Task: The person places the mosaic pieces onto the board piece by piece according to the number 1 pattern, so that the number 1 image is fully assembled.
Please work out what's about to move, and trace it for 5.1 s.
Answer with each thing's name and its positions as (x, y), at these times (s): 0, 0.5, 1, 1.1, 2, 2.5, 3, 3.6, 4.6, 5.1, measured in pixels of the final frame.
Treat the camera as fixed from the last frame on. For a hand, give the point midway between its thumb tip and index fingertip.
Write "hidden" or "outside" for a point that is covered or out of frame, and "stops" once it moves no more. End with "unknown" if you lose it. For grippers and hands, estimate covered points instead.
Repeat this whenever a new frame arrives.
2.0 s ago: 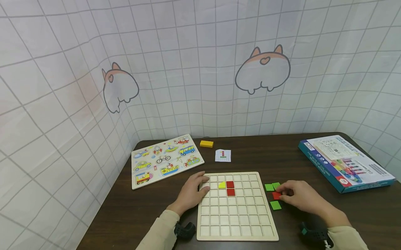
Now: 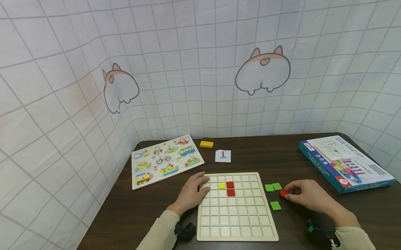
red square mosaic tile: (284, 193) (278, 190) (275, 187) (273, 187) (261, 188) (251, 191) (243, 195) (238, 199) (232, 200) (232, 200)
right hand: (280, 192) (273, 189) (270, 186) (269, 186) (256, 186) (248, 188) (240, 193) (235, 196) (230, 198) (229, 198)

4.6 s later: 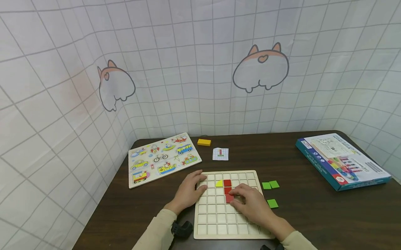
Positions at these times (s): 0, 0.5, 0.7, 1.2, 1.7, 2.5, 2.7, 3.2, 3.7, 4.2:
right hand: (228, 197) (227, 196) (227, 196) (227, 196) (228, 194) (244, 182) (249, 180) (260, 177) (266, 177) (269, 178)

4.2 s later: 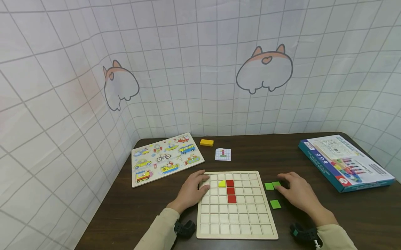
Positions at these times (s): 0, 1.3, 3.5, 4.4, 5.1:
green square mosaic tile: (276, 185) (279, 183) (262, 184) (252, 189) (242, 197)
right hand: (272, 179) (275, 182) (257, 182) (247, 187) (239, 195)

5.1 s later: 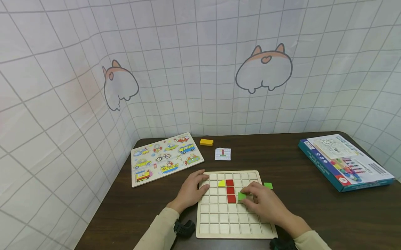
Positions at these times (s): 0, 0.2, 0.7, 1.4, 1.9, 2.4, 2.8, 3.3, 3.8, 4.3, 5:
green square mosaic tile: (242, 197) (239, 198) (236, 200) (229, 203) (225, 205) stops
right hand: (238, 194) (236, 196) (233, 198) (226, 201) (223, 203) (221, 204) (221, 204) (222, 204) (221, 204) (221, 205) (224, 201)

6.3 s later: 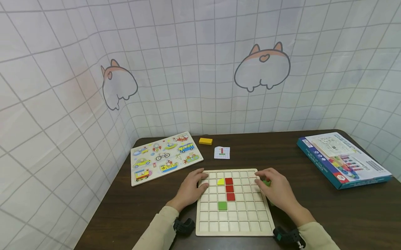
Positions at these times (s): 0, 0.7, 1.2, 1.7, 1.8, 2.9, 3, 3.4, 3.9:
right hand: (253, 176) (263, 173) (263, 177) (263, 180) (263, 180) (262, 179) (262, 179) (261, 179) (257, 180)

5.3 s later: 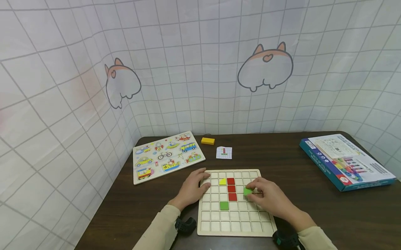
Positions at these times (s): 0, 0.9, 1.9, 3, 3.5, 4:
green square mosaic tile: (247, 191) (239, 200) (234, 205) stops
right hand: (243, 190) (235, 197) (231, 202) stops

